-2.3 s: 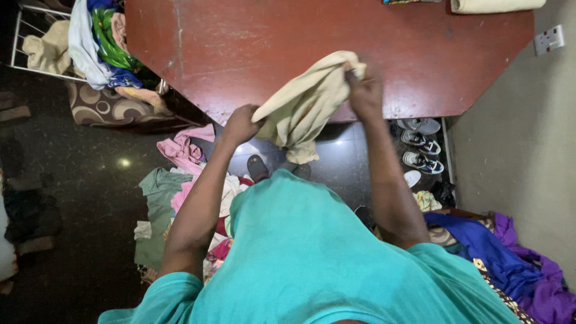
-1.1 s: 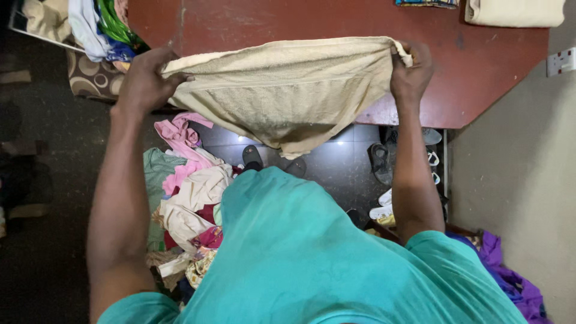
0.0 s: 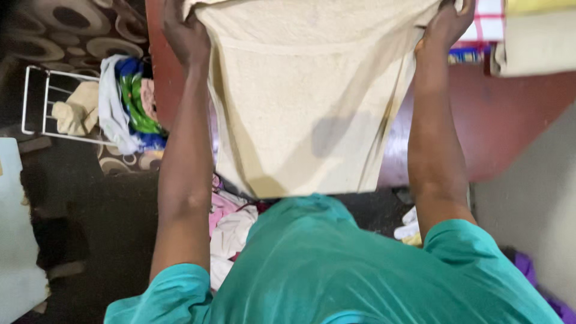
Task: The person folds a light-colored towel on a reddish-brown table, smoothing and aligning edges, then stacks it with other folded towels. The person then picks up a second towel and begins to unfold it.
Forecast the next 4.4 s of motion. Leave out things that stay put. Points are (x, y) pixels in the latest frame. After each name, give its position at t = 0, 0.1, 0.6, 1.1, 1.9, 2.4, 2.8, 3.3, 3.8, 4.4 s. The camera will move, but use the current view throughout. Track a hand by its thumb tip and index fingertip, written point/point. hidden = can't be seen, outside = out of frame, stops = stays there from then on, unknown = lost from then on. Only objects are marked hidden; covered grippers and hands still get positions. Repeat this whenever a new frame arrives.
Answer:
cream towel with grey lettering: (304, 103) (306, 93) (297, 79) (294, 74) (294, 87) (294, 87) (300, 77) (313, 84) (306, 89) (315, 92)
left hand: (190, 17)/outside outside outside outside (216, 8)/outside (260, 71)/(243, 52) (265, 69)/(248, 48) (235, 134)/(214, 124) (303, 136)/(278, 113) (299, 140)/(272, 115)
right hand: outside outside outside outside (251, 33)/(254, 5) (254, 27)/(258, 0) (270, 100)/(279, 79) (282, 115)/(291, 86) (362, 136)/(380, 130) (406, 145)/(406, 145)

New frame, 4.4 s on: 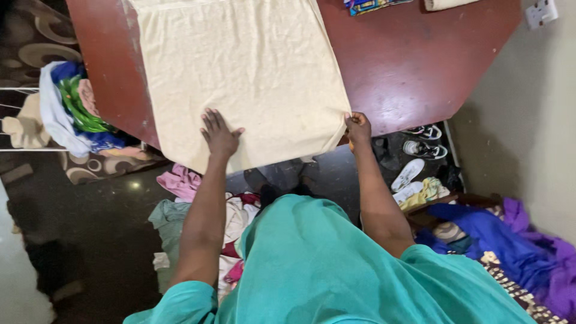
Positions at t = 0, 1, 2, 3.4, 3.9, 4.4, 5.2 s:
cream towel with grey lettering: (245, 81) (255, 73) (277, 60) (246, 69) (266, 81) (228, 84) (231, 74)
left hand: (243, 128)/(212, 110) (242, 95)/(218, 83) outside outside outside outside outside
right hand: (345, 113)/(347, 114) (336, 61)/(337, 66) outside (366, 30)/(368, 29) (331, 27)/(335, 23) (225, 47)/(228, 31) (189, 94)/(190, 81)

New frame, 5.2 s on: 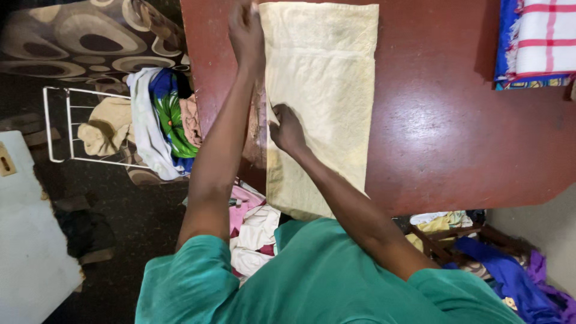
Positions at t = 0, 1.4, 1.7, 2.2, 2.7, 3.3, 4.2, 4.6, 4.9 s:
cream towel with grey lettering: (320, 115) (314, 133) (318, 147) (301, 154) (294, 147) (293, 145) (303, 145) stops
left hand: (257, 10)/(256, 6) (290, 121)/(284, 108) (292, 125)/(282, 111) (283, 118)/(271, 102) (261, 166)/(263, 168) (226, 173)/(225, 167) (258, 180)/(253, 178) (267, 187)/(265, 180) (265, 196)/(259, 191)
right hand: (270, 124)/(275, 111) (328, 166)/(324, 167) (325, 198)/(328, 192) (270, 206)/(278, 199) (275, 196)/(274, 189) (322, 185)/(330, 186) (351, 179)/(354, 178) (350, 167)/(353, 168) (352, 163)/(353, 165)

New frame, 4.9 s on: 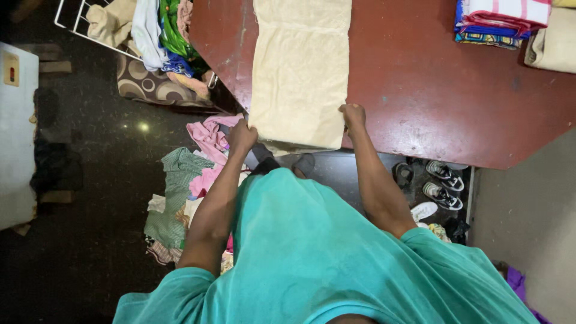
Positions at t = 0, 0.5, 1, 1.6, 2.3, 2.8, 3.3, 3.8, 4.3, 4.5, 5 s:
cream towel with grey lettering: (300, 79) (302, 82) (300, 94) (294, 79) (289, 59) (289, 14) (287, 21) (288, 19) (292, 50) stops
left hand: (253, 127)/(248, 123) (261, 86)/(254, 84) (267, 56)/(257, 60) (248, 8)/(242, 6) outside outside outside outside (240, 31)/(246, 24) (241, 37)/(248, 32) (248, 24)/(256, 4)
right hand: (340, 107)/(341, 110) (339, 83)/(342, 93) (336, 62)/(339, 73) (344, 10)/(344, 22) outside outside outside outside (348, 43)/(350, 39) (348, 52)/(347, 49) (341, 28)/(347, 17)

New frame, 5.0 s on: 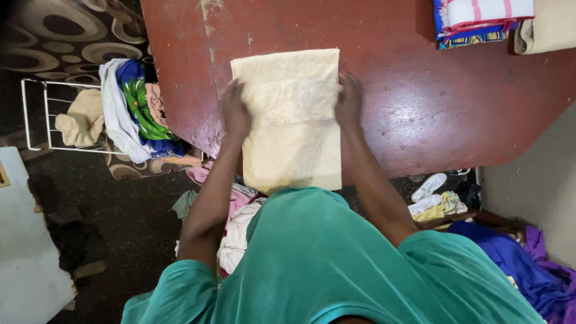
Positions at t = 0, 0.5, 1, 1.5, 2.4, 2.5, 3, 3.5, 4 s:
cream towel with grey lettering: (291, 124) (290, 126) (290, 135) (293, 136) (278, 83) (277, 83) (290, 102) (296, 123) (295, 121)
left hand: (239, 105)/(242, 84) (256, 87)/(244, 68) (241, 97)/(229, 91) (250, 96)/(240, 86) outside outside (224, 38)/(220, 19) (246, 125)/(255, 114) (281, 119)/(284, 106)
right hand: (336, 88)/(340, 76) (298, 79)/(311, 57) (333, 95)/(344, 83) (323, 94)/(326, 91) outside outside (343, 23)/(350, 14) (347, 115)/(349, 108) (331, 119)/(344, 103)

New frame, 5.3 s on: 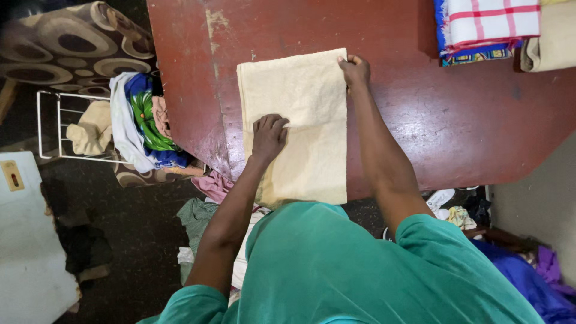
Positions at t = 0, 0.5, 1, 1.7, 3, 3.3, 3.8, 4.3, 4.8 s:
cream towel with grey lettering: (299, 128) (296, 124) (294, 103) (287, 87) (317, 145) (314, 154) (312, 159) (309, 156) (315, 151)
left hand: (286, 131)/(286, 121) (282, 93)/(270, 71) (276, 51)/(262, 26) (231, 49)/(220, 36) (282, 195)/(277, 192) (280, 201)/(274, 200) (277, 213)/(274, 208) (274, 211)/(268, 207) (278, 211)/(271, 203)
right hand: (339, 58)/(342, 58) (315, 92)/(331, 70) (315, 46)/(326, 22) (328, 32)/(341, 12) (365, 189)/(375, 195) (364, 200)/(373, 199) (354, 206)/(354, 200) (352, 197)/(356, 200) (343, 201)/(345, 205)

